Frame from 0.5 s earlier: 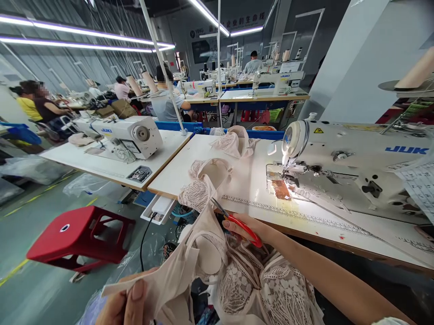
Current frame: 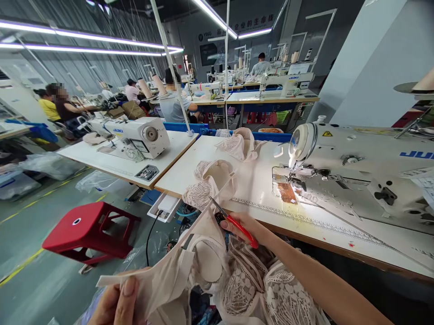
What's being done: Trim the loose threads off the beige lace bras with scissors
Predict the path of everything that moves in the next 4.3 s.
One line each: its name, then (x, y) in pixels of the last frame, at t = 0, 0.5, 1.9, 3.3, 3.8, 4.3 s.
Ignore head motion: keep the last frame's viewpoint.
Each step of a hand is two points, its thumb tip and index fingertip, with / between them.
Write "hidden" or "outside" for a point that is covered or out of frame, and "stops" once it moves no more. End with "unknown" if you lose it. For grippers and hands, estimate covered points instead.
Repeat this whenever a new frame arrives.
red-handled scissors: (235, 224) (234, 256) (199, 259) (214, 233) (222, 246) (224, 255)
beige lace bra: (193, 253) (180, 278) (170, 278) (208, 260) (216, 274) (219, 278)
right hand: (218, 226)/(233, 229) (214, 265)/(235, 263) (184, 267)/(195, 258) (205, 236)/(208, 232) (219, 254)/(222, 249) (222, 265)/(224, 257)

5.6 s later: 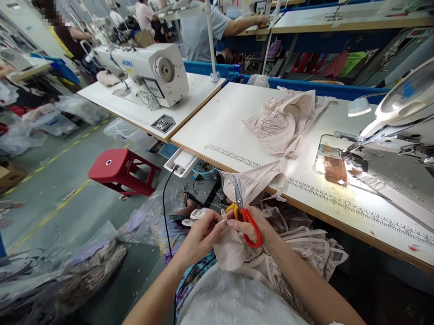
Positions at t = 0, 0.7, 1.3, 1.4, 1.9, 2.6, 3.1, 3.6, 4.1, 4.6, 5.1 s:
red-handled scissors: (244, 217) (239, 221) (254, 226) (253, 226) (252, 229) (241, 222) (238, 216) (241, 212) (248, 212) (254, 208) (251, 219)
beige lace bra: (232, 247) (230, 247) (233, 243) (233, 243) (236, 242) (238, 248) (247, 254) (253, 252) (255, 253) (260, 256) (261, 260)
left hand: (225, 222)/(221, 228) (222, 221)/(220, 228) (205, 229)/(210, 231) (205, 228)/(209, 229) (204, 223)/(208, 223) (201, 220)/(199, 208) (215, 210)/(218, 217) (215, 203)/(217, 209) (218, 200)/(220, 204) (219, 203)/(221, 208) (218, 207)/(215, 212)
right hand: (225, 225)/(228, 221) (222, 227)/(226, 223) (235, 230)/(239, 231) (234, 229)/(238, 228) (232, 225)/(239, 226) (228, 217)/(239, 219) (223, 215)/(230, 209) (229, 209)/(229, 201) (228, 207)/(232, 205) (234, 205)/(240, 207) (235, 213)/(240, 212)

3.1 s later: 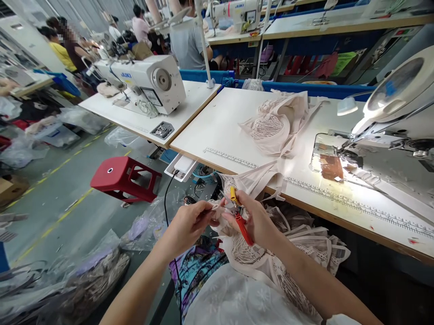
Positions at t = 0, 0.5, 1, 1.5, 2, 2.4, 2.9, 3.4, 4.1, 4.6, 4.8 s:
red-handled scissors: (238, 217) (240, 213) (247, 212) (253, 207) (250, 218) (248, 224) (253, 219) (258, 211) (248, 218) (316, 309) outside
beige lace bra: (248, 253) (252, 250) (254, 251) (258, 253) (261, 258) (262, 260) (267, 260) (268, 257) (257, 264) (299, 247) (276, 258)
left hand: (216, 212)/(219, 218) (215, 205)/(217, 211) (218, 201)/(220, 206) (219, 204)/(221, 209) (218, 208)/(216, 214) (217, 214)/(216, 216) (220, 214)/(216, 218) (218, 214)/(218, 219) (216, 215)/(224, 212) (217, 245)/(224, 249) (223, 254)/(244, 247)
right hand: (223, 216)/(230, 210) (229, 210)/(229, 202) (228, 208)/(231, 206) (233, 206)/(239, 207) (235, 214)/(240, 212) (234, 221)/(246, 219) (243, 222)/(262, 214) (246, 210)/(262, 213) (227, 222)/(234, 212) unknown

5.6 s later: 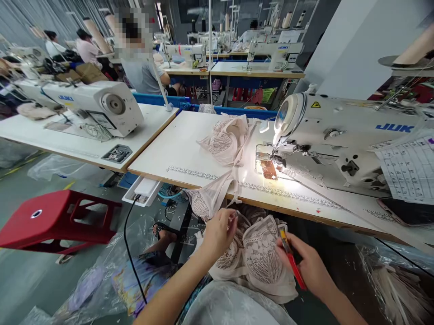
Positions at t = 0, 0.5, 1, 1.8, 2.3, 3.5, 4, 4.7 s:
red-handled scissors: (289, 255) (233, 168) (220, 158) (163, 193) (179, 210) (206, 234) (202, 232) (201, 231)
beige lace bra: (218, 188) (217, 188) (187, 192) (132, 247) (173, 240) (185, 245) (184, 248) (185, 249)
left hand: (233, 220)/(235, 214) (232, 205)/(232, 209) (153, 189)/(154, 196) (102, 241)/(106, 244) (171, 222)/(174, 219) (183, 232)/(187, 236) (183, 231)/(190, 224) (185, 230)/(191, 224)
right hand: (276, 247)/(278, 247) (236, 170)/(238, 170) (215, 160)/(225, 161) (152, 205)/(163, 204) (164, 215)/(174, 216) (198, 229)/(200, 228) (191, 234)/(193, 234) (191, 235)/(196, 235)

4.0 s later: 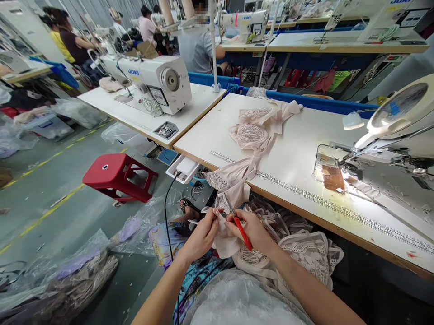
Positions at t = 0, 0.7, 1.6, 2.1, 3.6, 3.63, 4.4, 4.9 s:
red-handled scissors: (238, 226) (238, 224) (265, 228) (267, 230) (260, 235) (260, 235) (239, 232) (247, 223)
beige lace bra: (227, 240) (229, 243) (234, 241) (232, 236) (240, 243) (240, 243) (250, 255) (252, 255)
left hand: (220, 219)/(226, 213) (224, 219)/(229, 215) (212, 231)/(216, 226) (210, 231)/(212, 226) (212, 232)/(215, 227) (213, 231)/(215, 227) (226, 232)/(238, 222) (224, 212)/(226, 218)
right hand: (226, 224)/(228, 224) (227, 225)/(231, 227) (247, 232)/(242, 223) (252, 226)/(247, 229) unknown

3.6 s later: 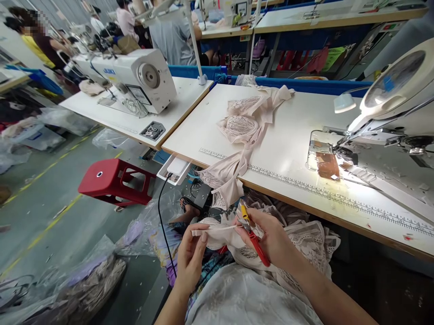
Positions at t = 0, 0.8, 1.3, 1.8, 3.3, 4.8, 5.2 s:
red-handled scissors: (251, 235) (228, 234) (236, 223) hidden (249, 209) outside (275, 178)
beige lace bra: (234, 242) (242, 258) (246, 261) (251, 261) (270, 273) (288, 291) (288, 291)
beige lace bra: (232, 161) (232, 161) (232, 161) (232, 161) (232, 161) (232, 161) (234, 170)
left hand: (203, 234)/(207, 229) (216, 234)/(228, 224) (212, 215)/(214, 220) (211, 211)/(212, 217) (211, 220)/(212, 227) (223, 223)/(223, 213) (228, 197)/(230, 200)
right hand: (235, 229)/(239, 228) (231, 227)/(229, 228) (221, 222)/(225, 210) unknown

